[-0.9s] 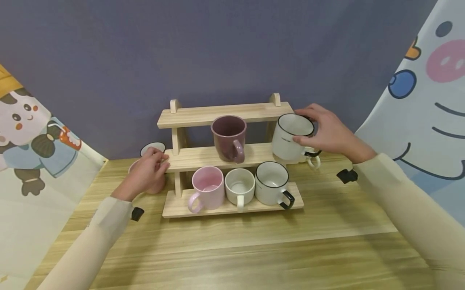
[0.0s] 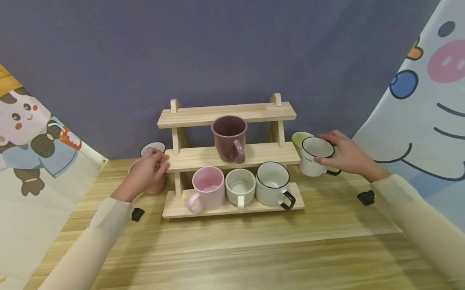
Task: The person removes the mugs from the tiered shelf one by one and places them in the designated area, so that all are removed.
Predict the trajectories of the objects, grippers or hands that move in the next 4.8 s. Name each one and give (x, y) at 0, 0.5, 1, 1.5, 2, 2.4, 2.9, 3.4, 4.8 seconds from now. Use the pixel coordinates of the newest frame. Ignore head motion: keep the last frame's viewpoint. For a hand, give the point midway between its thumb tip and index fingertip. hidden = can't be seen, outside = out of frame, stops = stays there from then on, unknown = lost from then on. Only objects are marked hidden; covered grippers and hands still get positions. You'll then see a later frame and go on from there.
white mug with black rim and handle: (316, 156) (311, 164) (312, 165) (314, 164) (314, 165) (308, 166) stops
right hand: (320, 147) (316, 157) (318, 157) (319, 157) (319, 156) (314, 146) (294, 136) (252, 128) (234, 121)

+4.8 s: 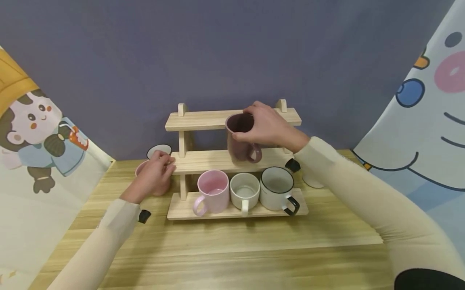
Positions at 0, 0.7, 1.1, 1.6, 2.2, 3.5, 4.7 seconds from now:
dark purple mug: (242, 137) (299, 138) (329, 158) (333, 181) (329, 187) (331, 193) (331, 193)
right hand: (240, 125) (298, 125) (331, 148) (334, 178) (332, 184) (321, 168) (295, 160)

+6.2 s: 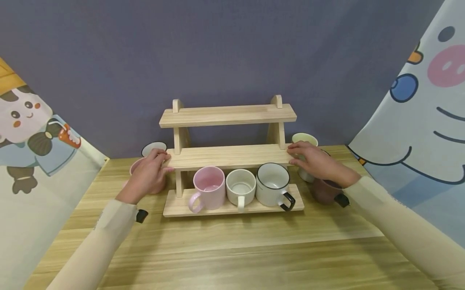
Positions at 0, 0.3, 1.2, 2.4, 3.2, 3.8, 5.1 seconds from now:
light pink mug: (209, 188) (209, 188) (211, 187) (162, 192) (143, 202) stops
left hand: (172, 163) (172, 162) (216, 183) (163, 185) (142, 198) (146, 199) (148, 193)

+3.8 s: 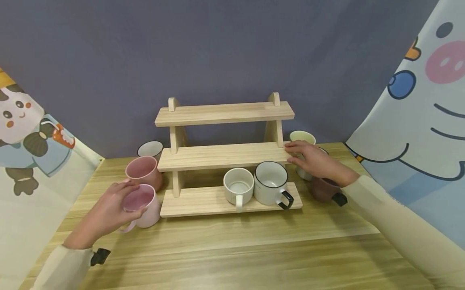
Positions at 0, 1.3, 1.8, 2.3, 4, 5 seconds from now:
small cream mug: (238, 186) (238, 186) (238, 186) (238, 186) (226, 191) (147, 221)
left hand: (142, 200) (145, 194) (175, 186) (216, 184) (229, 188) (149, 219)

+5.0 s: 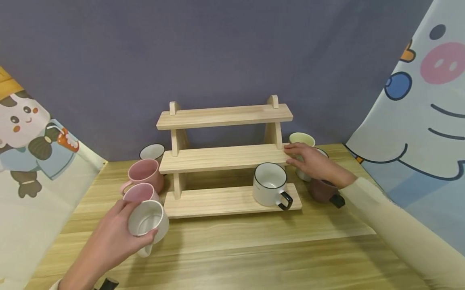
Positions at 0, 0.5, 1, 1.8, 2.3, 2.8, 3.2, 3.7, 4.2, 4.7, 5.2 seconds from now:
small cream mug: (148, 222) (144, 238) (143, 240) (138, 233) stops
left hand: (150, 219) (145, 238) (142, 238) (127, 236) (136, 224) (152, 190) (165, 170) (168, 170) stops
right hand: (289, 155) (289, 155) (289, 155) (289, 155) (289, 155) (290, 155) (289, 155) (288, 155) (288, 156) (271, 169) (266, 177)

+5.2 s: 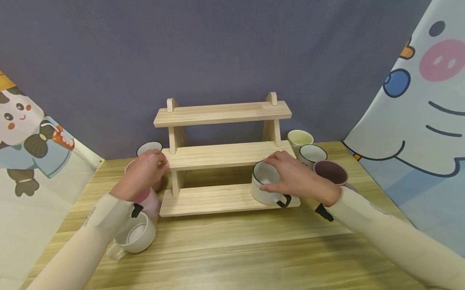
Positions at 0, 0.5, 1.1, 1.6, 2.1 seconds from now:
white mug with black rim and handle: (267, 183) (287, 192) (333, 222) (333, 216) hidden
right hand: (265, 175) (285, 185) (332, 217) (334, 212) unknown

